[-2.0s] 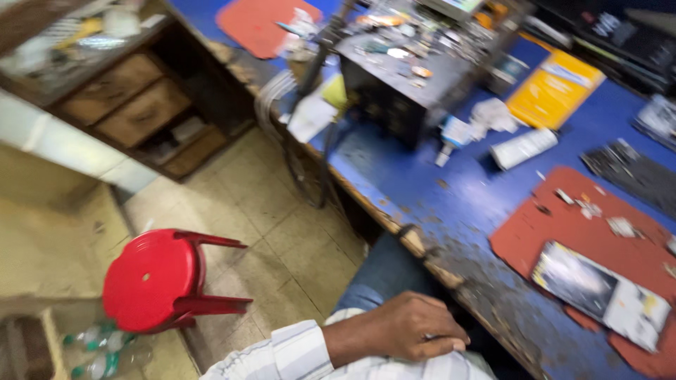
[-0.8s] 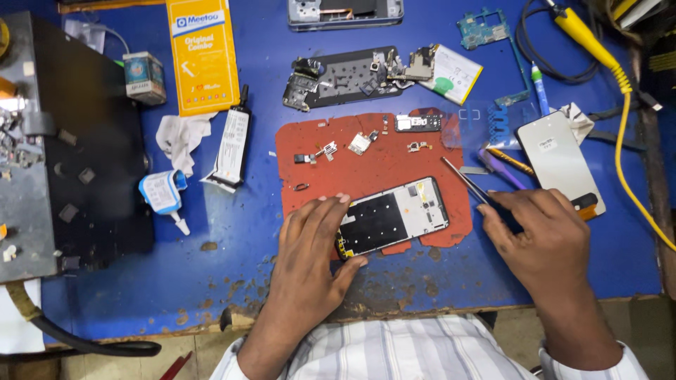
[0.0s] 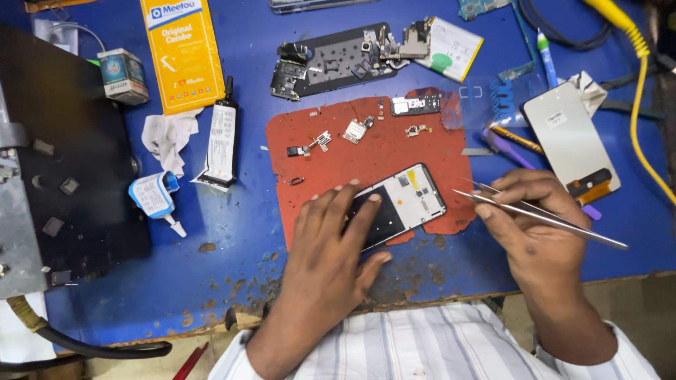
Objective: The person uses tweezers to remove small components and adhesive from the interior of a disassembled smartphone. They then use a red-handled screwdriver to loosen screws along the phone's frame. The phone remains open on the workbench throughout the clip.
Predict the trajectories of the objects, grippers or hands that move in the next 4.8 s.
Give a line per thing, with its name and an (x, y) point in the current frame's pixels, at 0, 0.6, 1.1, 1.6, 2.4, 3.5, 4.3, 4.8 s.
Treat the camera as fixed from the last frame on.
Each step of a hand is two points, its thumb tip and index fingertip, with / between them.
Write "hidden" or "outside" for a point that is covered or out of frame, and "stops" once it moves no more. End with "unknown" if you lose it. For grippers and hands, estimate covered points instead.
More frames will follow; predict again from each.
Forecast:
metal tweezers: (541, 215) (461, 225) (451, 221) (452, 216) (480, 189) (468, 204) stops
left hand: (385, 257)/(373, 198) (396, 247)/(390, 202) stops
right hand: (483, 206)/(500, 201) (432, 196)/(451, 195) (425, 191)/(440, 189) (425, 188)/(438, 184) (441, 179)/(457, 180) (428, 185)/(443, 182) stops

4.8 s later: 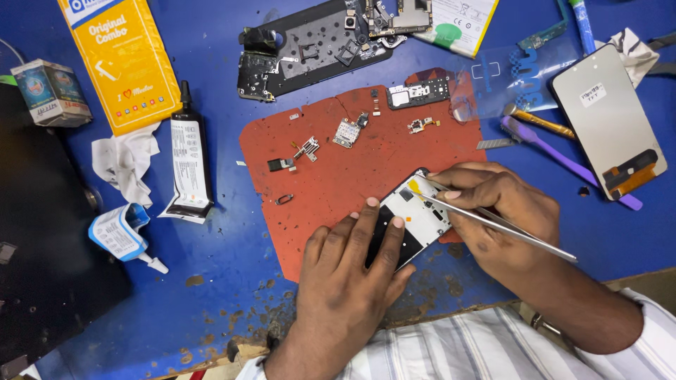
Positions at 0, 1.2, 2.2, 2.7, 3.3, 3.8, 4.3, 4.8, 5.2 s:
black and silver phone frame: (405, 223) (404, 222) (376, 231) (376, 231) (376, 231) (376, 231) (376, 231) (376, 231) (377, 237)
metal tweezers: (499, 225) (498, 225) hidden (497, 185) stops
red-handled screwdriver tool: hidden hidden hidden hidden hidden hidden hidden (498, 345) (620, 259)
left hand: (409, 272)/(395, 223) (408, 272)/(395, 223) outside unknown

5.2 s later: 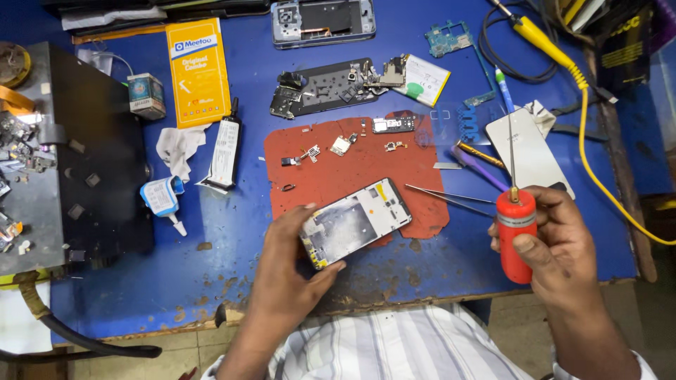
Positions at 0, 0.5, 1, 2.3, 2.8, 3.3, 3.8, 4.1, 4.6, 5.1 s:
black and silver phone frame: (355, 223) (289, 190) (308, 185) (307, 189) stops
red-handled screwdriver tool: (517, 232) (461, 225) (422, 233) (416, 235) (415, 238) (416, 241) (410, 243) (410, 243) (407, 244) (401, 244)
left hand: (340, 267)/(309, 206) (216, 157)/(259, 119) (238, 150)/(287, 123) (237, 156)/(289, 135) (241, 158)/(292, 136) (236, 156)/(287, 135) (238, 157)/(289, 136) (240, 156)/(291, 135) (247, 157)/(298, 136) (240, 157)/(291, 137)
right hand: (522, 238)/(522, 197) (451, 240)/(460, 211) (417, 243)/(417, 225) (414, 241)/(410, 226) (416, 246)/(411, 233) (412, 250)/(412, 233) (405, 257)/(406, 237) (404, 255)/(407, 235) (404, 255)/(404, 239) (398, 261)/(397, 238)

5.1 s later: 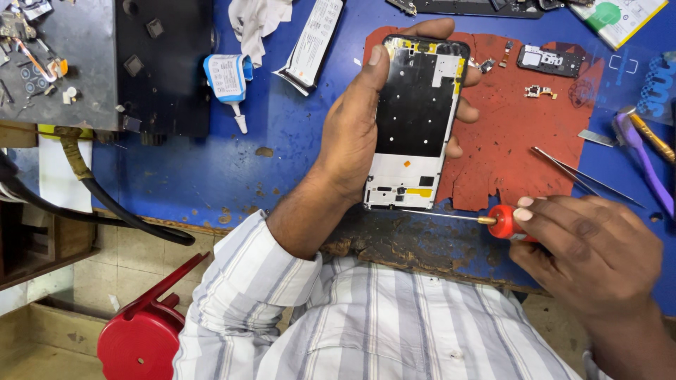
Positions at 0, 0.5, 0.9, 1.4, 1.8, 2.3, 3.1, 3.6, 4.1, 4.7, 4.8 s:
black and silver phone frame: (416, 122) (416, 122) (413, 122) (392, 109) (387, 109) (370, 103) (321, 123) (320, 131) (322, 144) (326, 153) (326, 153)
red-handled screwdriver tool: (522, 224) (509, 224) (499, 223) (479, 237) (496, 223) (490, 229) (472, 249) (466, 249) (461, 249) (453, 245) (451, 245)
left hand: (370, 46)/(440, 36) (367, 48)/(439, 34) (362, 48)/(432, 32) (332, 38)/(401, 16) (324, 52)/(387, 18) (296, 58)/(355, 21) (208, 167)/(242, 71) (205, 195)/(231, 82) (218, 230)/(240, 107) (231, 239)/(250, 116) (232, 237)/(250, 117)
right hand: (503, 240)/(526, 217) (495, 233)/(514, 217) (485, 235)/(503, 216) (467, 251)/(477, 229) (484, 235)/(505, 214) (482, 240)/(498, 215) (453, 263)/(478, 220) (447, 260)/(469, 219) (443, 259)/(464, 218) (433, 258)/(454, 214) (432, 257)/(454, 214)

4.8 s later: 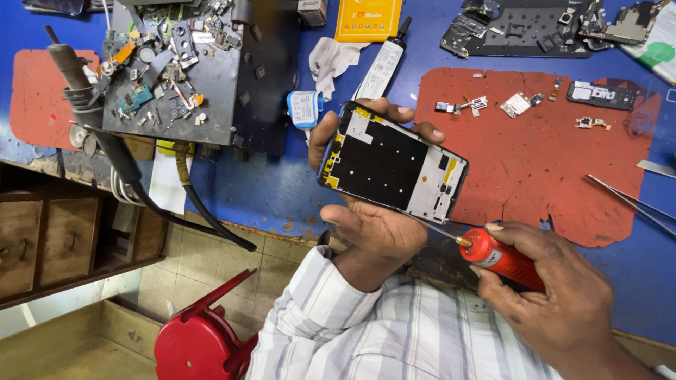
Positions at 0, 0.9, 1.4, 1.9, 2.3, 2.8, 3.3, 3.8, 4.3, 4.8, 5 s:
black and silver phone frame: (393, 163) (406, 165) (549, 189) (503, 182) (503, 182) (499, 177) (498, 180) stops
red-handled screwdriver tool: (500, 259) (541, 254) outside outside (639, 250) (626, 244) (594, 237) (581, 235) (565, 234) (554, 235) (548, 236)
left hand: (319, 221)/(335, 134) (336, 189)/(347, 113) (526, 219)/(498, 169) (448, 226)/(454, 157) (451, 220)/(463, 147) (451, 216)/(461, 149) (453, 220)/(463, 153) (449, 222)/(462, 154) (444, 222)/(458, 156) (438, 220)/(453, 156) (436, 220)/(453, 156)
right hand: (481, 271)/(502, 229) (522, 276)/(548, 232) outside (639, 268)/(665, 235) (632, 258)/(643, 233) (625, 245)/(628, 228) (595, 241)/(597, 224) (580, 240)/(580, 222) (564, 238)/(561, 222) (553, 244)/(551, 226) (549, 246)/(548, 226)

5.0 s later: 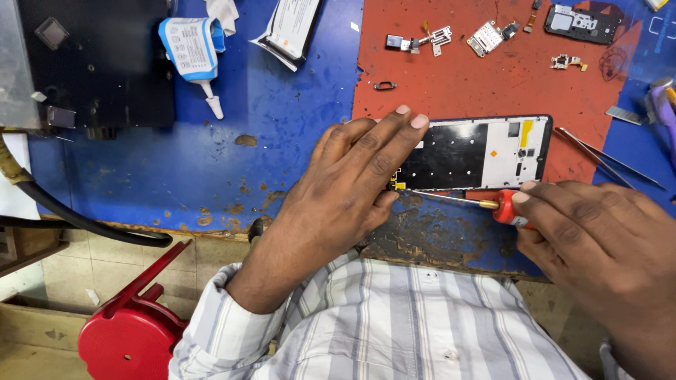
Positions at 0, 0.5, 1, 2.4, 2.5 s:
black and silver phone frame: (471, 153) (470, 152) (472, 143) (465, 128) (464, 128)
red-handled screwdriver tool: (525, 212) (516, 217) (512, 240) (494, 270) (492, 268)
left hand: (394, 199)/(419, 122) (385, 198)/(416, 118) (393, 203)/(411, 134) (421, 210)/(395, 151) (421, 210)/(395, 151)
right hand: (524, 221)/(527, 202) (512, 234)/(516, 208) (507, 249)/(516, 226) (484, 277)/(508, 247) (484, 274)/(507, 245)

